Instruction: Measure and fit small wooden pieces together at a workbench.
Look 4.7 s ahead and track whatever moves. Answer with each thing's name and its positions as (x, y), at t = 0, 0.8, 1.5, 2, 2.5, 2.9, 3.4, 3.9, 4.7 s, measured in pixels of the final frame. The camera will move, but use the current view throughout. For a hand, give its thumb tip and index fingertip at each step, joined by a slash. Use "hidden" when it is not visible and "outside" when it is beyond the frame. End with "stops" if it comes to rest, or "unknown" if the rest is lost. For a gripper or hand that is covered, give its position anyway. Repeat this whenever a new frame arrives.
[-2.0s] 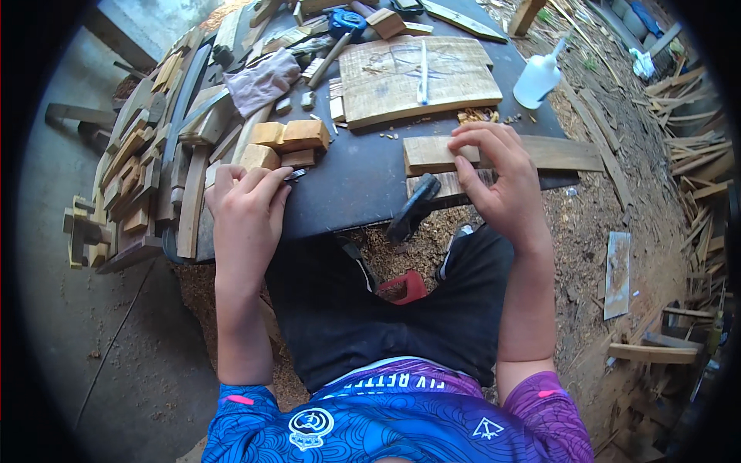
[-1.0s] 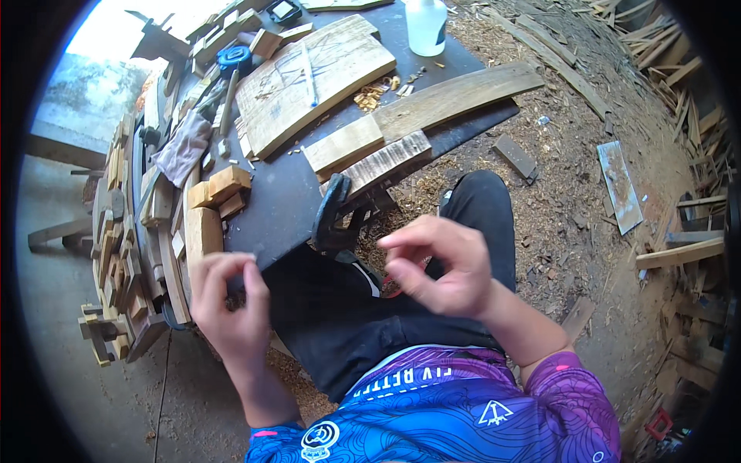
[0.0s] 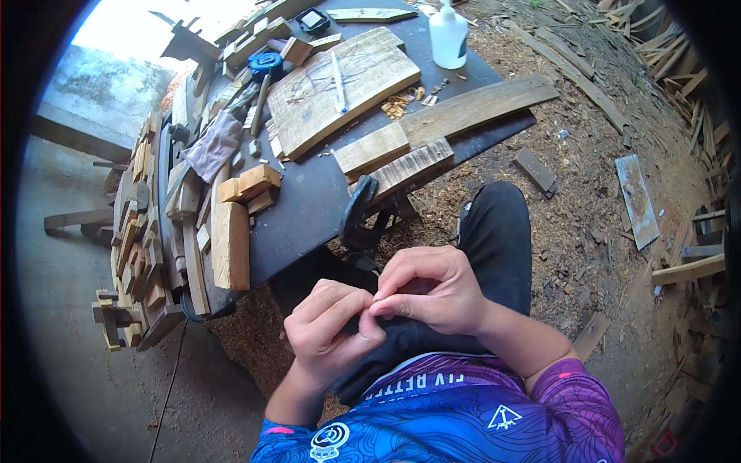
small dark metal bit: hidden (376, 277) (384, 279) hidden hidden hidden hidden (286, 196) (286, 196)
left hand: (370, 311)/(369, 297) (382, 289)/(377, 275) (397, 312)/(376, 269) (386, 302)/(374, 260) (394, 285)/(389, 252) (385, 278)/(375, 255) (305, 209)/(299, 200) (163, 231)/(150, 227) (148, 279)/(139, 254)
right hand: (378, 311)/(378, 302) (389, 283)/(385, 275) (396, 306)/(398, 292) (379, 303)/(401, 296) (390, 286)/(403, 286) (402, 269)/(404, 266) (420, 277)/(421, 273) (435, 265)/(436, 262) (401, 289)/(402, 281)

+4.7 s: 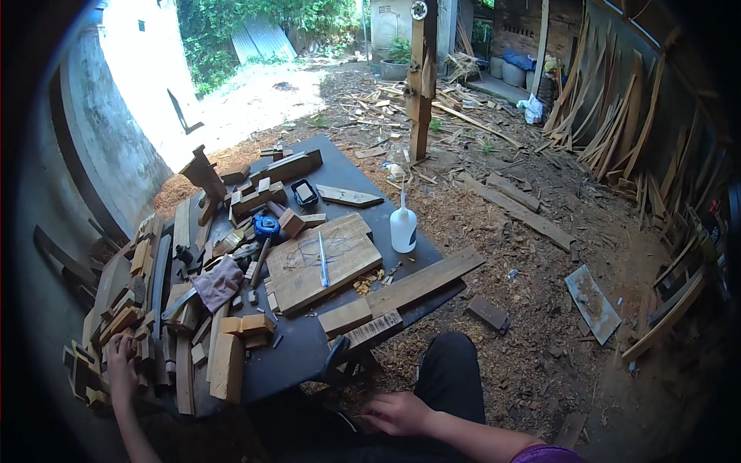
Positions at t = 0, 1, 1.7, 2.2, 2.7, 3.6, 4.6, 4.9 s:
left hand: (128, 365)/(125, 340) (127, 342)/(137, 332) (114, 361)/(108, 344) (110, 363)/(106, 345) (133, 355)/(135, 329) (143, 334)/(144, 319) (117, 304)/(113, 290) (89, 282)/(85, 273)
right hand: (367, 420)/(368, 414) (379, 414)/(377, 412) (383, 410)/(381, 408) (380, 412)/(378, 410) (378, 414)/(377, 411) stops

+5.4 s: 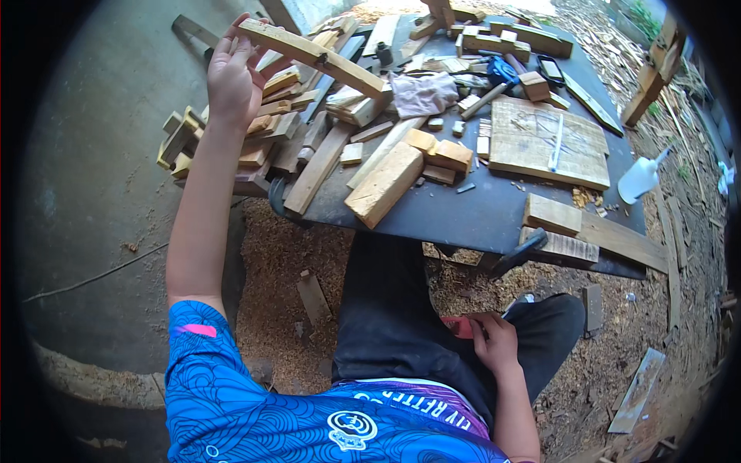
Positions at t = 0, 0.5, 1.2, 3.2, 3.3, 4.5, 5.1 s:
narrow wooden bar with a dark knot: (315, 58) (565, 174) (617, 230) (584, 212) (585, 213) (640, 242) (604, 206)
long flat brown plank: (614, 237) (614, 237) (614, 237) (614, 237) (614, 237) (632, 250) (592, 217)
left hand: (242, 35)/(252, 17) (491, 81)/(504, 92) (581, 222)/(587, 200) (535, 209)/(537, 186) (537, 208)/(537, 185) (612, 247)/(617, 209) (563, 216)/(568, 181)
right hand: (473, 323)/(472, 318) (469, 313)/(468, 308) (466, 309)/(467, 306) stops

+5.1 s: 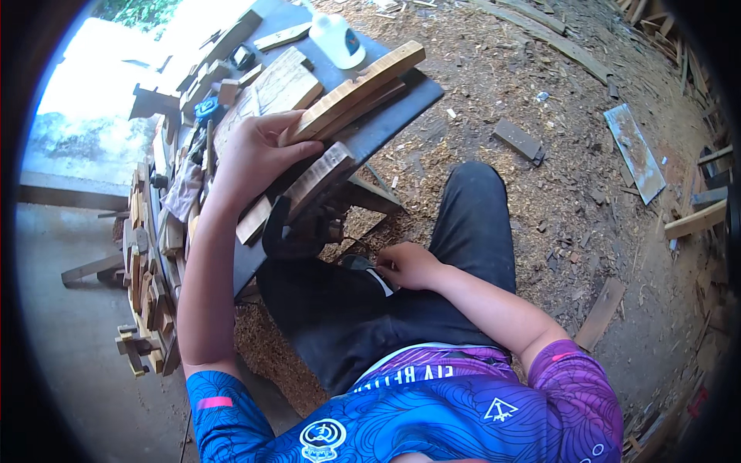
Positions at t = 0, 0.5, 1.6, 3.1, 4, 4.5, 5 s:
narrow wooden bar with a dark knot: (353, 91) (335, 117) (216, 137) (331, 125) (293, 173) (181, 197) (186, 275)
long flat brown plank: (359, 110) (316, 147) (207, 189) (300, 180) (265, 178) (197, 205) (206, 260)
thin metal nail: hidden hidden hidden hidden (340, 67) (392, 63) (444, 65)
left hand: (319, 149)/(304, 118) (302, 177)/(288, 146) (208, 222)/(184, 187) (303, 176)/(289, 151) (274, 210)/(261, 172) (192, 252)/(174, 222) (201, 311)/(191, 297)
right hand: (381, 272)/(380, 268) (385, 273)/(385, 269) (383, 278)/(383, 275) (392, 58)/(391, 64) (341, 75)/(341, 77) (315, 144)/(316, 142) (441, 74)/(439, 71)

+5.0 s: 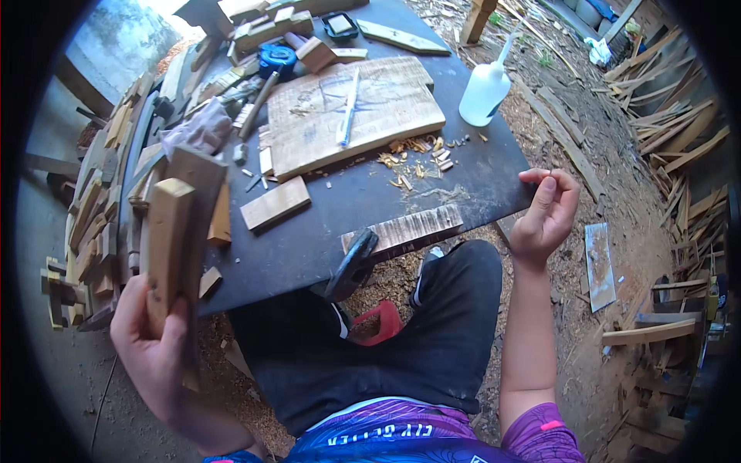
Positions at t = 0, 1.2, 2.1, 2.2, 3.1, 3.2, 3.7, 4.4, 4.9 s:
narrow wooden bar with a dark knot: (167, 249) (221, 268) (417, 152) (443, 150) (425, 181) (422, 180) (446, 183) (415, 181) (402, 183)
long flat brown plank: (197, 237) (252, 259) (384, 185) (407, 180) (363, 212) (349, 220) stops
thin metal nail: (549, 171) hidden (579, 213) (573, 222) hidden hidden hidden hidden (455, 168)
left hand: (176, 308)/(163, 281) (217, 318)/(197, 274) (377, 184)/(384, 145) (408, 176)/(405, 148) (387, 203)/(390, 171) (374, 173)/(373, 154) (286, 187)/(294, 187) (380, 200)/(377, 175) (381, 201)/(372, 172)
right hand: (544, 177)/(540, 172) (471, 189)/(458, 177) (581, 225)/(571, 218) (577, 232)/(566, 225) (493, 174)/(493, 167) (490, 171)/(490, 166) (503, 174)/(507, 173) (486, 171)/(491, 168) (477, 171)/(470, 162)

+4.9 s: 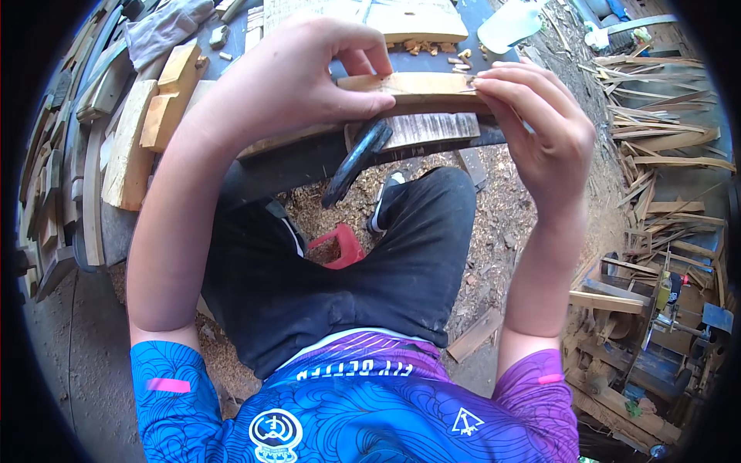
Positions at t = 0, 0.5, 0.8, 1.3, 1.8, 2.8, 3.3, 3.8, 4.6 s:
thin metal nail: (472, 83) (439, 96) (438, 101) (425, 93) hidden hidden hidden hidden hidden
left hand: (383, 103)/(375, 72) (392, 111)/(371, 91) (391, 104)/(371, 88) (389, 104)/(376, 74) (399, 96)/(385, 73) (380, 105)/(385, 70) stops
right hand: (495, 92)/(492, 82) (464, 106)/(450, 94) (456, 106)/(443, 89) (444, 104)/(435, 89) (450, 99)/(450, 84) (462, 92)/(454, 81) (440, 99)/(441, 84) (447, 99)/(452, 91) (445, 98)/(446, 85)

